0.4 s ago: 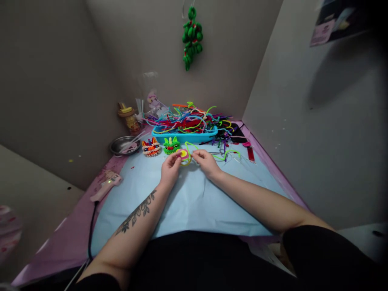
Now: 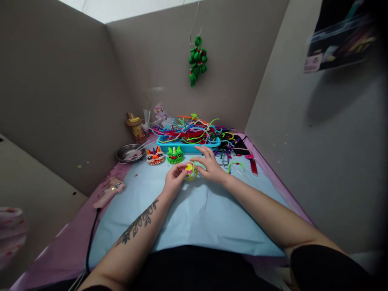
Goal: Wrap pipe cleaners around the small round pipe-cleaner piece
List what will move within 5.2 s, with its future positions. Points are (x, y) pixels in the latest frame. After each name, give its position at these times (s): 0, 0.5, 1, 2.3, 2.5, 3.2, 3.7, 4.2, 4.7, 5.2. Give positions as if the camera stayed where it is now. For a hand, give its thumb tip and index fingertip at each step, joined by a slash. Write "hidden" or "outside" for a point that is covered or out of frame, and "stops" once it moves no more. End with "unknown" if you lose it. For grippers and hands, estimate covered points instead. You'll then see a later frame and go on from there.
small round pink and yellow pipe-cleaner piece: (190, 169) (188, 168) (188, 168) (184, 165) (184, 164) (188, 163) (188, 167) (190, 163) (187, 165) (182, 165)
long lime green pipe cleaner: (230, 167) (230, 165) (229, 168) (223, 176) (223, 176) (225, 175) (224, 175) (225, 175) (222, 175) (204, 172)
left hand: (187, 171)/(187, 166) (185, 170)/(185, 166) (185, 171)/(185, 166) (187, 173)/(186, 167) (186, 173)/(185, 167) (179, 168)/(176, 165) (182, 168)/(183, 172) (183, 170)/(180, 165) (191, 174)/(190, 167) (185, 170)/(183, 164)
right hand: (197, 167)/(191, 161) (196, 172)/(191, 171) (195, 166)/(194, 169) (191, 169)/(189, 172) (190, 169)/(189, 172) (194, 167)/(193, 168) (194, 169)/(192, 169) (196, 165)/(195, 167) (193, 170)/(193, 172) (202, 156)/(199, 154)

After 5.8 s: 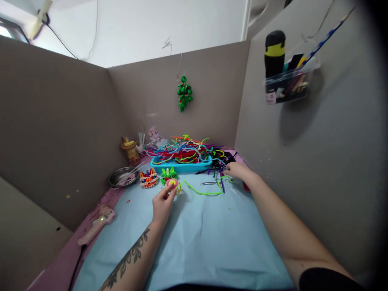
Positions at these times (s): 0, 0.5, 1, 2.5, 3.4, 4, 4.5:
long lime green pipe cleaner: (206, 194) (208, 193) (195, 209) (186, 178) (189, 176) (174, 195) (178, 177)
left hand: (176, 190)/(173, 184) (174, 189)/(170, 182) (174, 189)/(172, 183) (179, 192)/(177, 185) (182, 195)/(180, 189) (174, 189)/(172, 184) (170, 189)/(167, 183)
right hand: (227, 173)/(228, 175) (217, 158)/(215, 156) (195, 181)/(197, 181) (184, 188)/(189, 192) (181, 203)/(186, 195) (177, 219)/(169, 223) (186, 190)/(190, 193)

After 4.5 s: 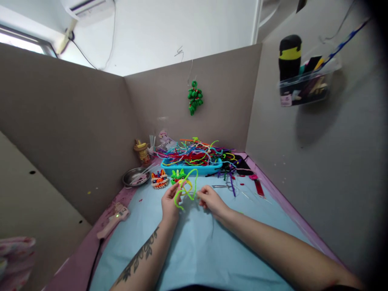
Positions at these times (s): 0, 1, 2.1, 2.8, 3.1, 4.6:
small round pink and yellow pipe-cleaner piece: (182, 184) (190, 188) (187, 186) (187, 185) (183, 184) (188, 187)
long lime green pipe cleaner: (189, 179) (190, 196) (194, 189) (183, 203) (179, 217) (160, 192)
left hand: (182, 189)/(178, 184) (190, 195)/(189, 187) (190, 193)/(186, 185) (192, 196)/(190, 191) (188, 192)/(186, 188) (189, 194)/(186, 187)
right hand: (197, 192)/(201, 195) (200, 192)/(196, 193) (187, 208)/(183, 208) (185, 223)/(184, 227) (183, 250)/(178, 258) (195, 194)/(191, 192)

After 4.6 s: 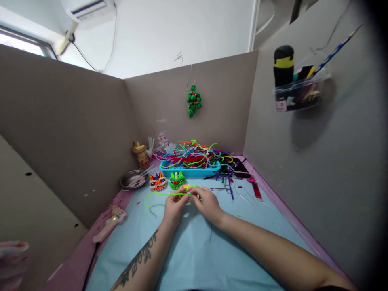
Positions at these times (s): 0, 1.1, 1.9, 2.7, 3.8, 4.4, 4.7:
long lime green pipe cleaner: (159, 194) (164, 189) (192, 238) (213, 233) (223, 231) (225, 235) (228, 234)
left hand: (188, 196)/(185, 189) (183, 193)/(182, 187) (188, 196)/(186, 192) (189, 197)/(187, 191) (190, 199)/(187, 191) (187, 199)/(188, 191) (180, 195)/(187, 190)

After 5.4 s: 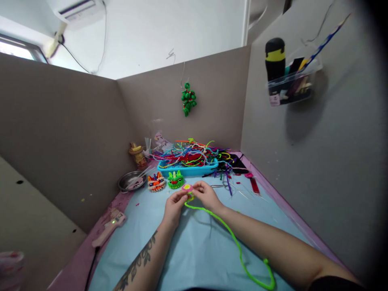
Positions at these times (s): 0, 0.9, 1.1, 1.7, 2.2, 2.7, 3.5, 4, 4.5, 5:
small round pink and yellow pipe-cleaner piece: (187, 188) (187, 189) (186, 190) (183, 189) (186, 190) (184, 189) (183, 188) (178, 188) (184, 189) (186, 190)
long lime green pipe cleaner: (234, 237) (237, 233) (238, 238) (233, 239) (238, 239) (238, 240) (236, 238) (225, 237) (207, 235) (222, 202)
left hand: (187, 197)/(187, 192) (190, 198)/(188, 189) (190, 198)/(188, 190) (186, 195)/(183, 188) (188, 197)/(185, 190) (189, 197)/(186, 190) (186, 195)/(184, 188) (182, 191)/(179, 185) (184, 192)/(182, 186) (188, 195)/(185, 188)
right hand: (191, 190)/(194, 188) (192, 193)/(191, 193) (193, 194)/(191, 194) (193, 192)/(194, 194) (193, 193)/(191, 195) (191, 194)/(189, 195) (189, 192)/(191, 194) (196, 185)/(197, 183) (189, 196)/(186, 190) (190, 192)/(193, 195)

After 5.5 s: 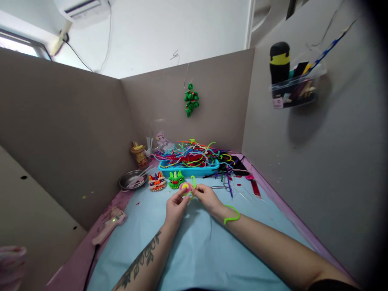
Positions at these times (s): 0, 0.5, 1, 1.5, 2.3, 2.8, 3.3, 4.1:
small round pink and yellow pipe-cleaner piece: (186, 188) (187, 189) (188, 189) (187, 189) (186, 188) (174, 184) (161, 183) (189, 189)
long lime green pipe cleaner: (229, 208) (230, 212) (230, 211) (230, 211) (227, 211) (231, 199) (211, 193) (214, 213)
left hand: (190, 197)/(187, 188) (192, 199)/(190, 191) (192, 200)/(191, 191) (191, 197)/(187, 187) (189, 195)/(185, 184) (173, 188)/(170, 183) (161, 185)/(158, 181) (190, 197)/(188, 188)
right hand: (192, 190)/(196, 195) (192, 190)/(193, 195) (193, 191)/(191, 194) (191, 191)/(194, 197) (191, 192)/(191, 197) (193, 194)/(195, 194) (211, 174)/(211, 177) (197, 192)/(193, 191)

